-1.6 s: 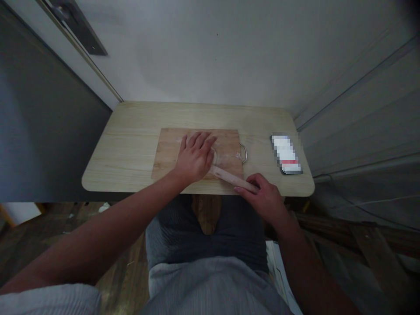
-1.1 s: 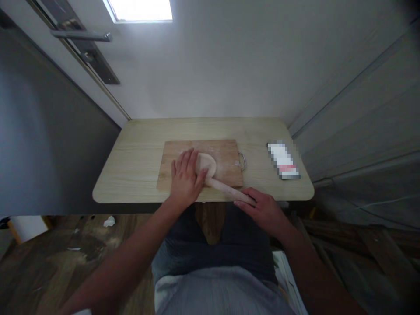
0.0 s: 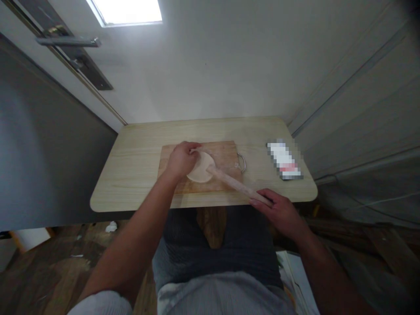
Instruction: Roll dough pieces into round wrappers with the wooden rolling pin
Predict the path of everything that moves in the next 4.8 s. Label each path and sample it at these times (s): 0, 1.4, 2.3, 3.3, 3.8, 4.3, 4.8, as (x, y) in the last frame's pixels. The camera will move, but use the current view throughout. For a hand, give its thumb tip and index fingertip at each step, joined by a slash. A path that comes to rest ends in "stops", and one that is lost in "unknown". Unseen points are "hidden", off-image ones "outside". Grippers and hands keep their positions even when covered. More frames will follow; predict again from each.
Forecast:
wooden rolling pin: (239, 186) (240, 178) (241, 173) (243, 173) (235, 183) (233, 181) (237, 178)
left hand: (197, 151)/(202, 147) (225, 144)/(225, 140) (227, 137)/(224, 138) (214, 175)/(208, 152) (202, 160)/(209, 149) (217, 149)/(215, 142) (219, 145)/(218, 140)
right hand: (251, 201)/(253, 201) (259, 183)/(266, 186) (261, 173)/(266, 184) (262, 181)/(268, 195) (251, 190)/(258, 200) (249, 188)/(254, 194) (251, 185)/(257, 186)

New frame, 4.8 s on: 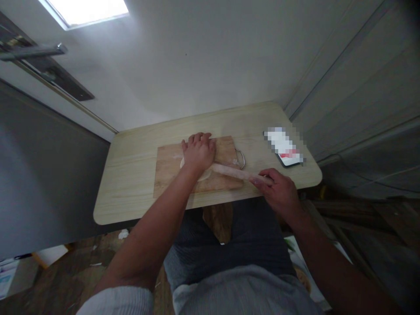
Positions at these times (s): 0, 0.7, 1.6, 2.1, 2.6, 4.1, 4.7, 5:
wooden rolling pin: (236, 173) (235, 169) (235, 164) (237, 163) (237, 162) (237, 174) (240, 172) (241, 170)
left hand: (213, 141)/(212, 136) (215, 136)/(214, 134) (219, 123)/(216, 126) (222, 119)/(219, 122) (200, 148)/(196, 141) (214, 150)/(212, 141) (216, 145)/(216, 137) (217, 140)/(217, 134)
right hand: (252, 179)/(259, 179) (254, 173)/(260, 178) (256, 167)/(262, 175) (254, 169)/(263, 178) (258, 166)/(266, 180) (256, 178)/(261, 179) stops

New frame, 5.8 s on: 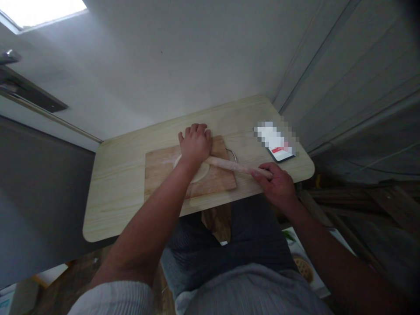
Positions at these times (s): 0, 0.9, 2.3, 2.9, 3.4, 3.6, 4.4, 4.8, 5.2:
wooden rolling pin: (235, 166) (233, 172) (226, 175) (227, 169) (225, 164) (225, 164) (227, 177) (230, 173) (232, 165)
left hand: (208, 132)/(208, 128) (205, 145)/(205, 140) (201, 137)/(198, 133) (203, 129)/(200, 129) (204, 125)/(201, 128) (205, 129)/(202, 130) (203, 158)/(200, 148) (208, 146)/(206, 136) (210, 140)/(209, 133)
right hand: (252, 173)/(258, 171) (254, 174)/(257, 175) (236, 182)/(245, 183) (240, 175)/(247, 175) (241, 167)/(248, 171) (241, 168)/(248, 171) (242, 190)/(253, 191) (246, 184)/(254, 184) (251, 173)/(256, 170)

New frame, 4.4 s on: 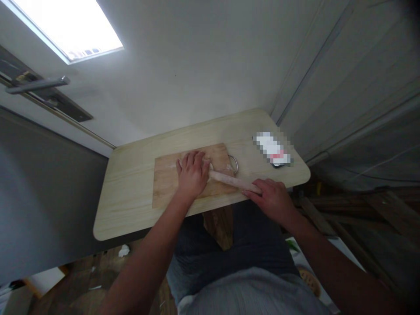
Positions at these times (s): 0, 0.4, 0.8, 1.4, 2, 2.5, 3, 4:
wooden rolling pin: (229, 180) (233, 176) (234, 169) (235, 165) (235, 168) (247, 166) (230, 173) (228, 192)
left hand: (208, 162)/(205, 154) (212, 152)/(210, 143) (214, 147)/(213, 141) (217, 142)/(215, 136) (211, 142)/(211, 142) (222, 173)/(219, 160) (207, 188)/(194, 163) (208, 162)/(207, 155)
right hand: (244, 192)/(254, 193) (247, 186)/(255, 187) (251, 176)/(256, 174) (254, 171)/(258, 174) (250, 184)/(263, 191) (256, 183)/(271, 192) (244, 189)/(259, 194) (240, 204)/(252, 207)

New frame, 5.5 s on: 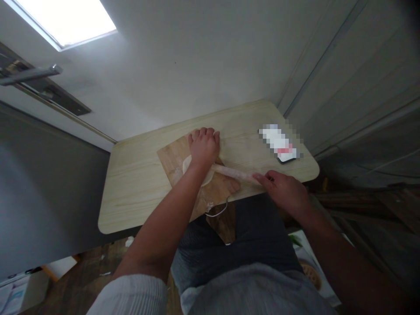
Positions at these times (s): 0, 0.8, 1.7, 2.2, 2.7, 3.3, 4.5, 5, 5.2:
wooden rolling pin: (236, 174) (234, 187) (226, 199) (240, 180) (233, 184) (230, 185) (230, 189) (233, 184) (234, 182)
round dough wrapper: (198, 171) (198, 171) (198, 171) (199, 171) (198, 171) (198, 178) (197, 184) stops
left hand: (218, 133)/(215, 135) (216, 152)/(215, 146) (202, 177)/(200, 162) (205, 187)/(190, 168) (194, 184)/(187, 170) (190, 185)/(183, 168) (212, 156)/(212, 150) (213, 152)/(213, 146) (213, 148)/(211, 144)
right hand: (256, 176)/(266, 187) (248, 199)/(262, 207) (241, 212)/(252, 215) (253, 197)/(264, 202) (247, 199)/(257, 204) (246, 201)/(256, 206) (247, 199)/(253, 202) (251, 191)/(259, 194) (253, 187)/(260, 190)

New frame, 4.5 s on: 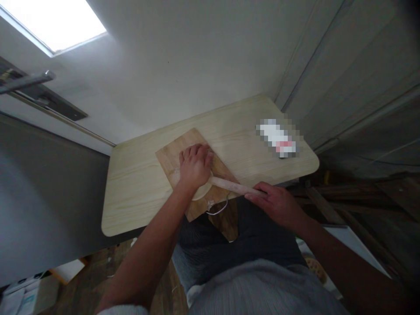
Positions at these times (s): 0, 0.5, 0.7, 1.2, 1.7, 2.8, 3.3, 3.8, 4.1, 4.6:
wooden rolling pin: (231, 186) (234, 181) (234, 179) (234, 175) (236, 171) (234, 188) (229, 197) (234, 187) (233, 188) (232, 194)
left hand: (211, 154)/(210, 148) (212, 150)/(212, 143) (211, 146)/(210, 142) (210, 138)/(208, 137) (212, 135)/(209, 136) (206, 162)/(206, 153) (191, 188)/(179, 178) (188, 194)/(176, 181) (180, 185)/(178, 172) (198, 161)/(201, 158)
right hand: (248, 195)/(254, 198) (252, 187)/(260, 190) (253, 183)/(261, 186) (253, 175)/(263, 179) (255, 167)/(263, 174) (249, 200)/(259, 202) (247, 214)/(253, 214) (249, 205)/(255, 207) stops

